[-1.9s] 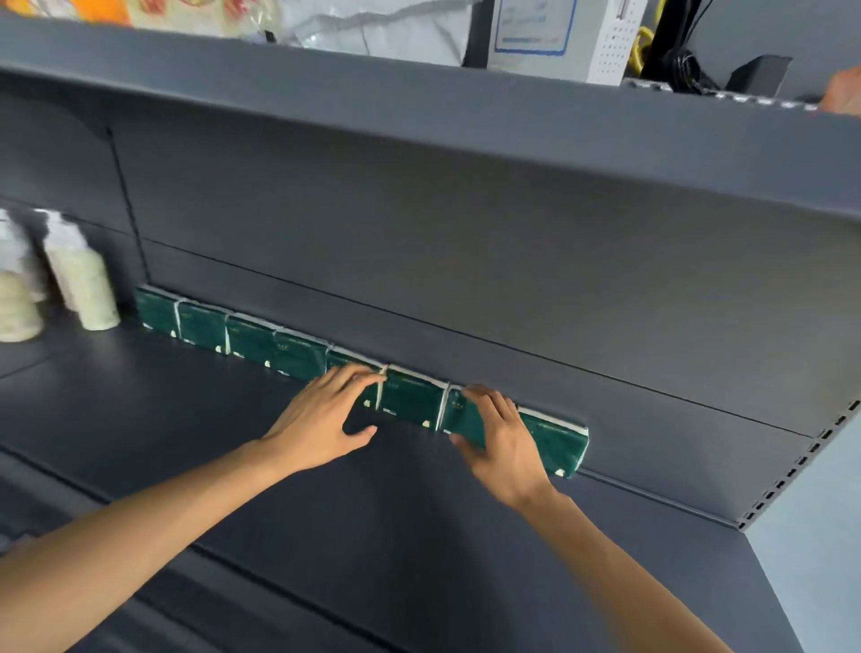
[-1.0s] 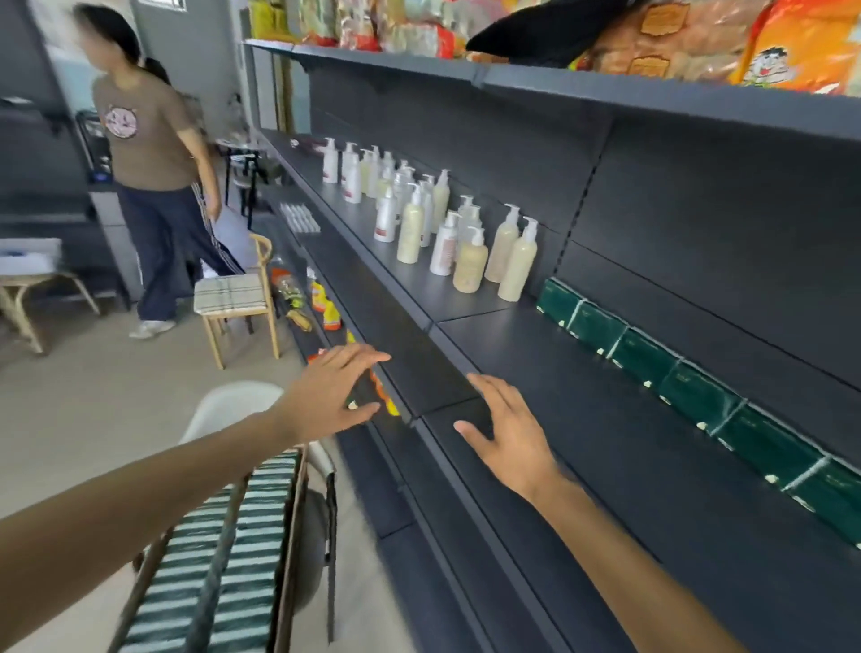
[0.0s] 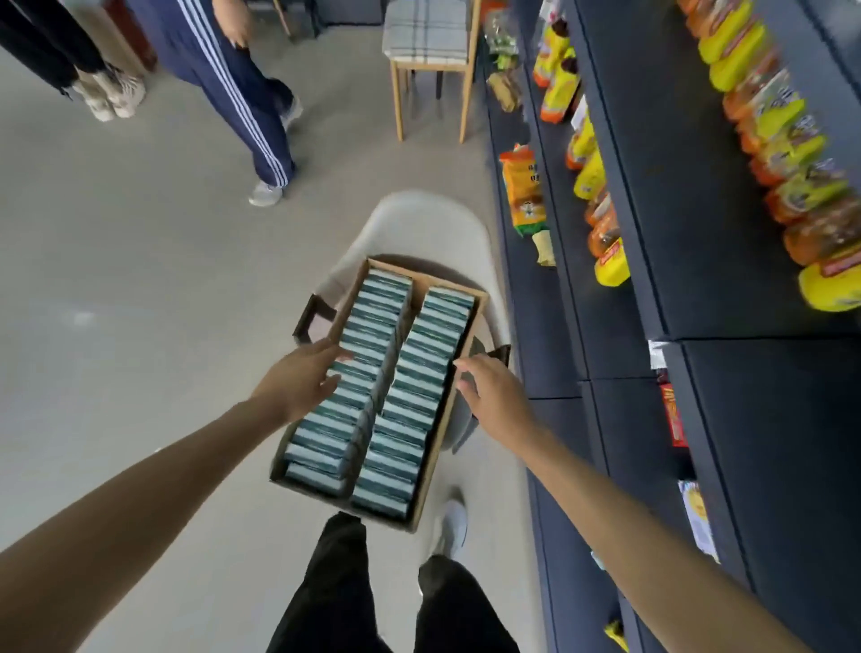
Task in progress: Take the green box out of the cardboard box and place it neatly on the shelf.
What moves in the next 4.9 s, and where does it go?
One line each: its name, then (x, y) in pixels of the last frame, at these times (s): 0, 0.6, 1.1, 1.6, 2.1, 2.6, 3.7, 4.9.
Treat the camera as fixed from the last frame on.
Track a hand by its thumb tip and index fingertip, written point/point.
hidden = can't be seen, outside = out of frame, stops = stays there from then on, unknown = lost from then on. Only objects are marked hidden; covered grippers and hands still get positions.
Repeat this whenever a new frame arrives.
green tissue pack: hidden (364, 351) (366, 335) (398, 240) outside hidden hidden hidden
green tissue pack: hidden (419, 357) (419, 352) (490, 307) outside hidden hidden hidden
left hand: (337, 374)/(350, 357) (343, 345)/(358, 331) (344, 336)/(356, 323) (374, 225)/(408, 205) (859, 431)/outside unknown
right hand: (463, 380)/(457, 361) (439, 366)/(438, 354) (437, 362)/(437, 351) (516, 311)/(520, 284) outside unknown

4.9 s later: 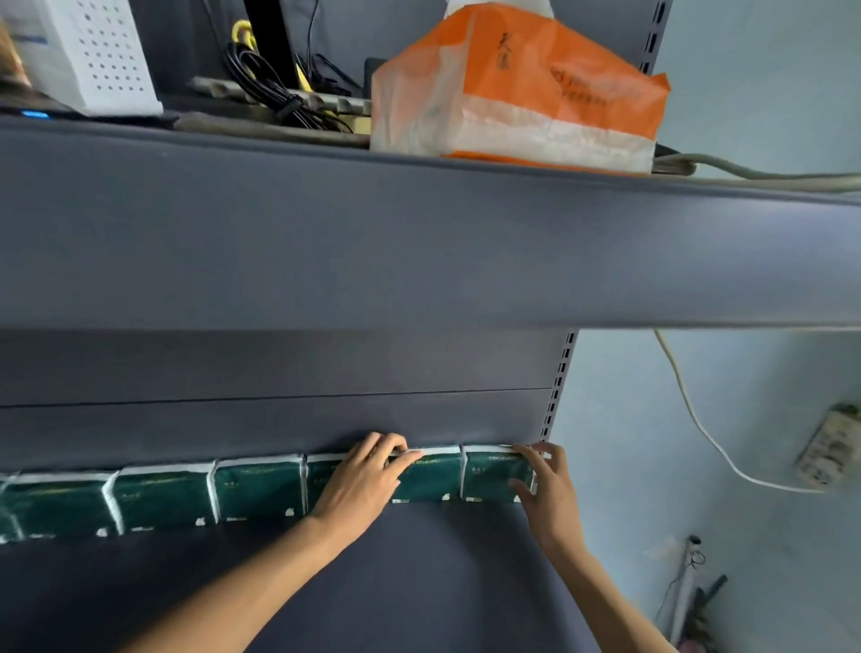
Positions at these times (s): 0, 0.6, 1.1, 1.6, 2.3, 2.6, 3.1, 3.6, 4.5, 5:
left hand: (393, 491)/(413, 454) (395, 487)/(413, 456) (387, 486)/(412, 458) (380, 495)/(412, 457) (380, 497)/(412, 459) (381, 495)/(412, 458) (404, 492)/(415, 455) (392, 488)/(402, 456) outside unknown
right hand: (516, 487)/(511, 453) (514, 480)/(513, 455) (507, 485)/(508, 454) (507, 485)/(509, 453) (521, 481)/(512, 452) (514, 481)/(507, 452) (514, 488)/(516, 446) (512, 478)/(513, 445) outside unknown

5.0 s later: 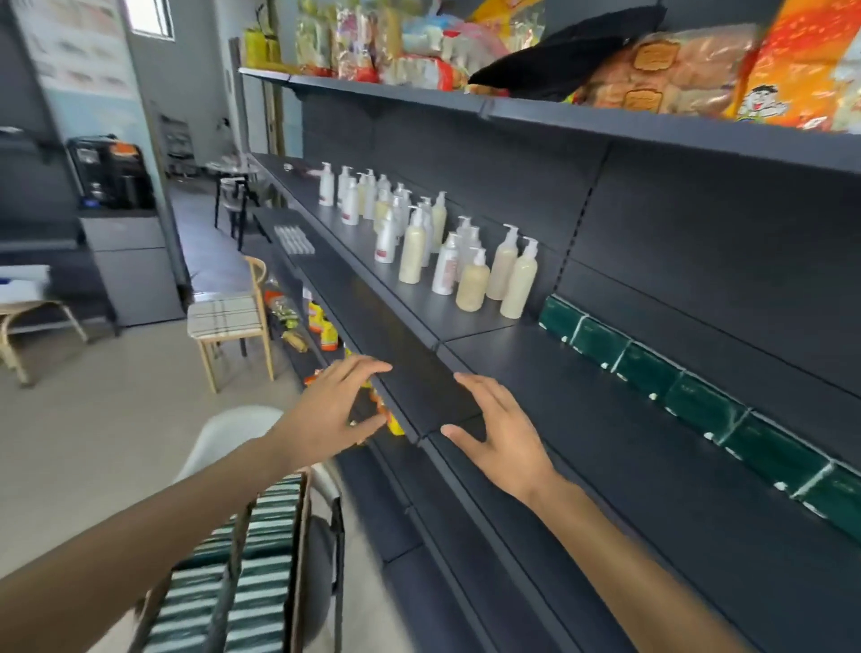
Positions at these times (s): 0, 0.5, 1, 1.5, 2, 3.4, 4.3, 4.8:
green tissue pack: hidden hidden (200, 509) (205, 549) (202, 544) (455, 332) (550, 317) (553, 323)
green tissue pack: hidden hidden (253, 499) (261, 537) (257, 533) (527, 340) (617, 369) (600, 367)
left hand: (385, 416)/(389, 369) (210, 455)/(207, 417) (180, 515)/(189, 498) (175, 570)/(203, 542) (183, 550)/(196, 534) (437, 328)/(454, 306) (545, 310)/(561, 305) (540, 327)/(562, 307)
right hand: (446, 422)/(458, 373) (282, 434)/(287, 398) (276, 492)/(272, 480) (279, 541)/(276, 531) (274, 542)/(275, 527) (549, 349)/(550, 328) (635, 376)/(640, 359) (615, 375)/(617, 358)

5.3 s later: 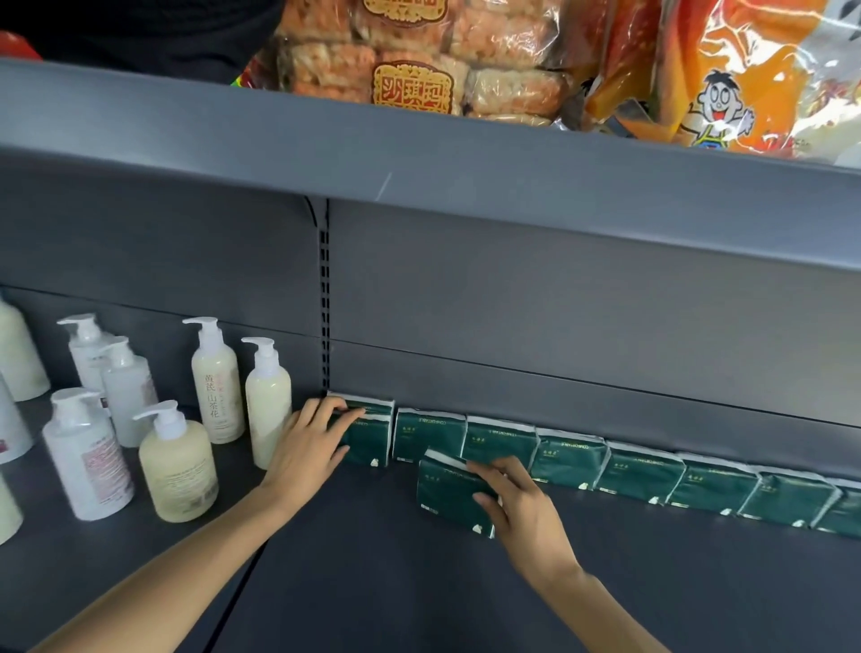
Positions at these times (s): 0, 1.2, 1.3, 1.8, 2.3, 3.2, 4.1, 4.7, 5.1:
green tissue pack: (456, 493) (428, 450) (425, 452) (425, 452) (414, 447) stops
left hand: (341, 453)/(353, 412) (363, 451)/(361, 409) (363, 451)/(361, 409) (364, 453)/(363, 404) (360, 448)/(359, 405) outside/(364, 592) unknown
right hand: (481, 491)/(470, 465) (452, 450)/(442, 427) (448, 449)/(437, 428) (447, 465)/(449, 430) (449, 465)/(455, 427) (493, 600)/(462, 532) outside outside outside

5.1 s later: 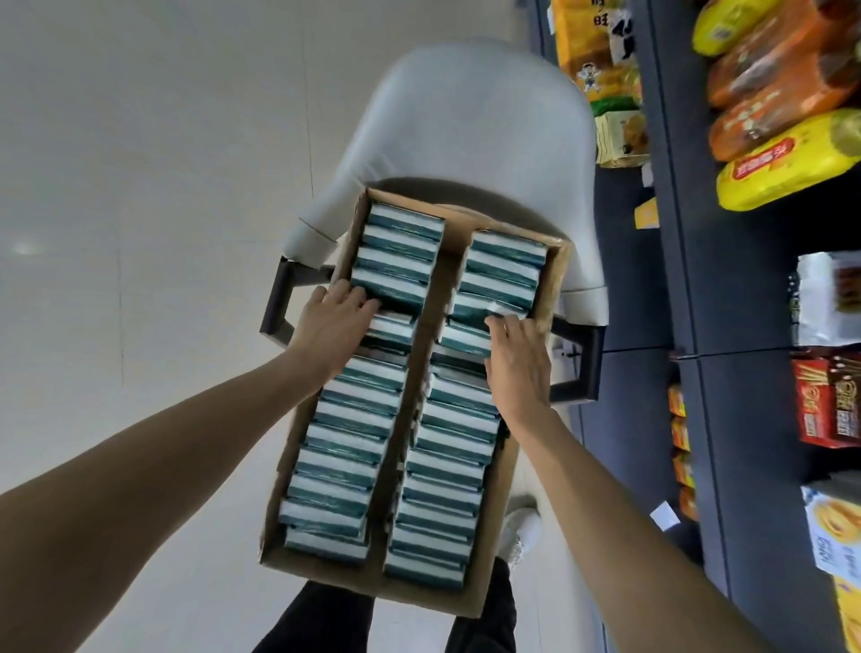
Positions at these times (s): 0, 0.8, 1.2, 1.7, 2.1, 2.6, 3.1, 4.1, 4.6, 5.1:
green tissue pack: (383, 327) (711, 459) hidden hidden hidden hidden hidden hidden hidden hidden
green tissue pack: (467, 338) outside hidden hidden hidden hidden hidden hidden hidden hidden
left hand: (349, 342)/(370, 305) (647, 453)/(770, 403) unknown
right hand: (498, 362)/(494, 332) outside unknown

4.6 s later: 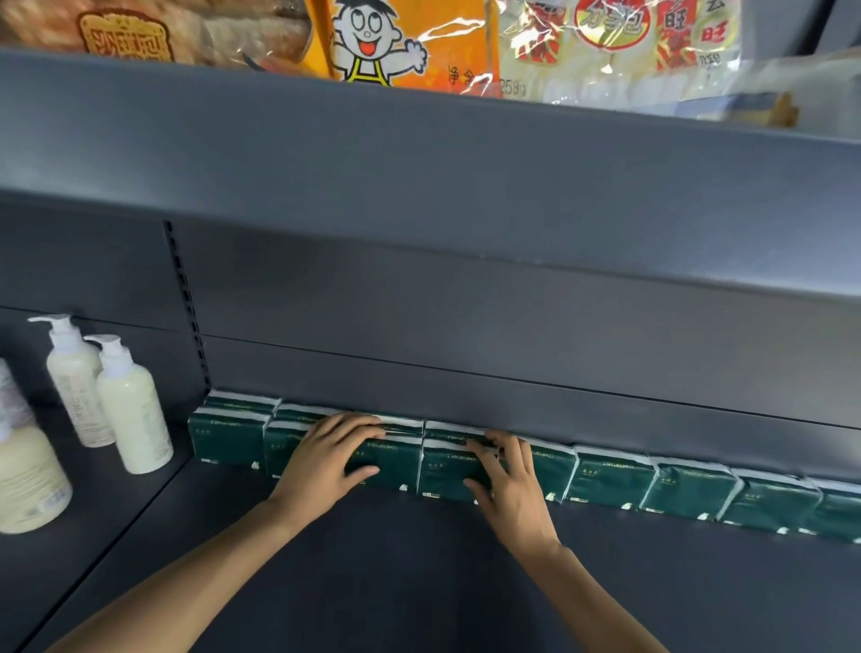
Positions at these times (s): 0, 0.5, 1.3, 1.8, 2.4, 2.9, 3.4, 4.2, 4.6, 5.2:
left hand: (380, 466)/(381, 432) (377, 465)/(378, 432) (360, 514)/(358, 463) outside unknown
right hand: (471, 481)/(472, 445) (480, 488)/(479, 450) (472, 514)/(467, 462) outside/(237, 645) unknown

